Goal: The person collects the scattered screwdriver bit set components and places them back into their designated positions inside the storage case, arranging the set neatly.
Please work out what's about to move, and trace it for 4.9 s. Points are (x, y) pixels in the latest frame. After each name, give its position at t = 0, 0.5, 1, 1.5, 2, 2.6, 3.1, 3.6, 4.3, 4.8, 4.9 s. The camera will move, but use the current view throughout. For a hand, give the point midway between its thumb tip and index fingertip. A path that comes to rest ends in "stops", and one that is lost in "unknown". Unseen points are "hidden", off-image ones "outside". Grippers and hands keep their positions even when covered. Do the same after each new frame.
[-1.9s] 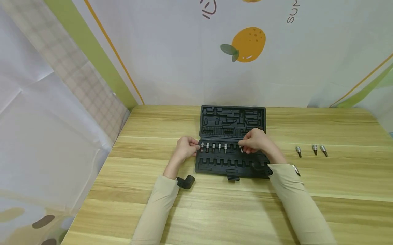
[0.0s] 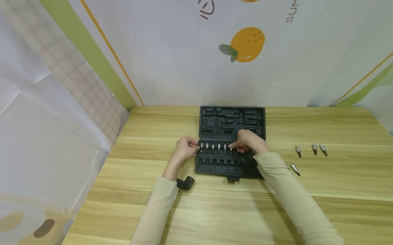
right hand: (231, 149) (231, 149) (232, 148) (243, 145) (256, 147) (269, 152) (282, 157) (290, 165) (292, 172) (290, 167) (288, 165)

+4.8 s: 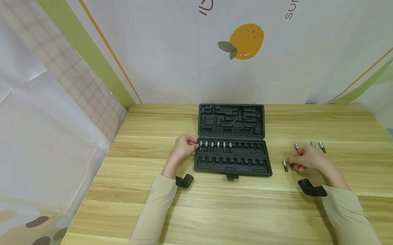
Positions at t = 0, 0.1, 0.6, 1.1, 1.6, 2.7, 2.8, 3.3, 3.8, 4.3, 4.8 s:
silver socket with black bit: (290, 164) (289, 163) (277, 157) (264, 150) (252, 147) (238, 146) stops
right hand: (289, 164) (287, 163) (274, 156) (262, 150) (251, 147) (235, 145) stops

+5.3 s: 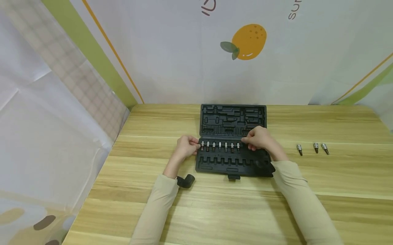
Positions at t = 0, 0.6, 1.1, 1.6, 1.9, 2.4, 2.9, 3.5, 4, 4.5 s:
silver socket with black bit: (287, 166) (287, 166) (287, 166) (287, 166) (288, 167) (288, 168) (284, 163) (271, 153) (258, 148) (249, 147)
right hand: (243, 144) (253, 146) (268, 152) (283, 161) (285, 166) (285, 168) (282, 163) (269, 152) (257, 148) (248, 147)

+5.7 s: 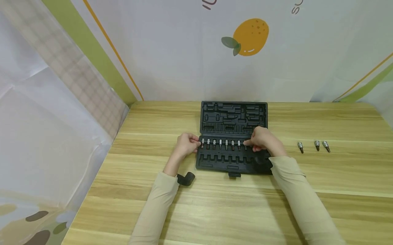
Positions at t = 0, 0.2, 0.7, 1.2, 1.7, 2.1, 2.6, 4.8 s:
right hand: (246, 145) (246, 145) (246, 146) (252, 142) (259, 140) (266, 139) (277, 138) unknown

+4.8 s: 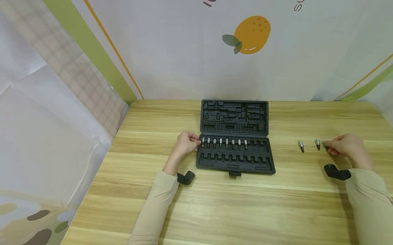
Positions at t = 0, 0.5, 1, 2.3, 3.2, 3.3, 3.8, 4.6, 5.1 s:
silver socket with black bit: hidden hidden hidden (295, 145) (276, 143) (273, 143) (263, 143) (253, 145) (252, 145)

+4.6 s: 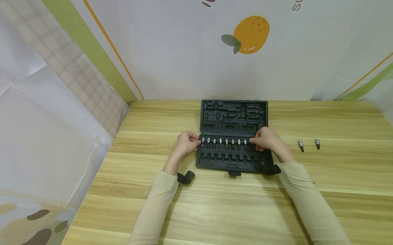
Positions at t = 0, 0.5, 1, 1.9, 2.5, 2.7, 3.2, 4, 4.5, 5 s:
right hand: (251, 145) (252, 145) (253, 144) (252, 142) (252, 143) (252, 143) (252, 144) (258, 138) (268, 137) (278, 137)

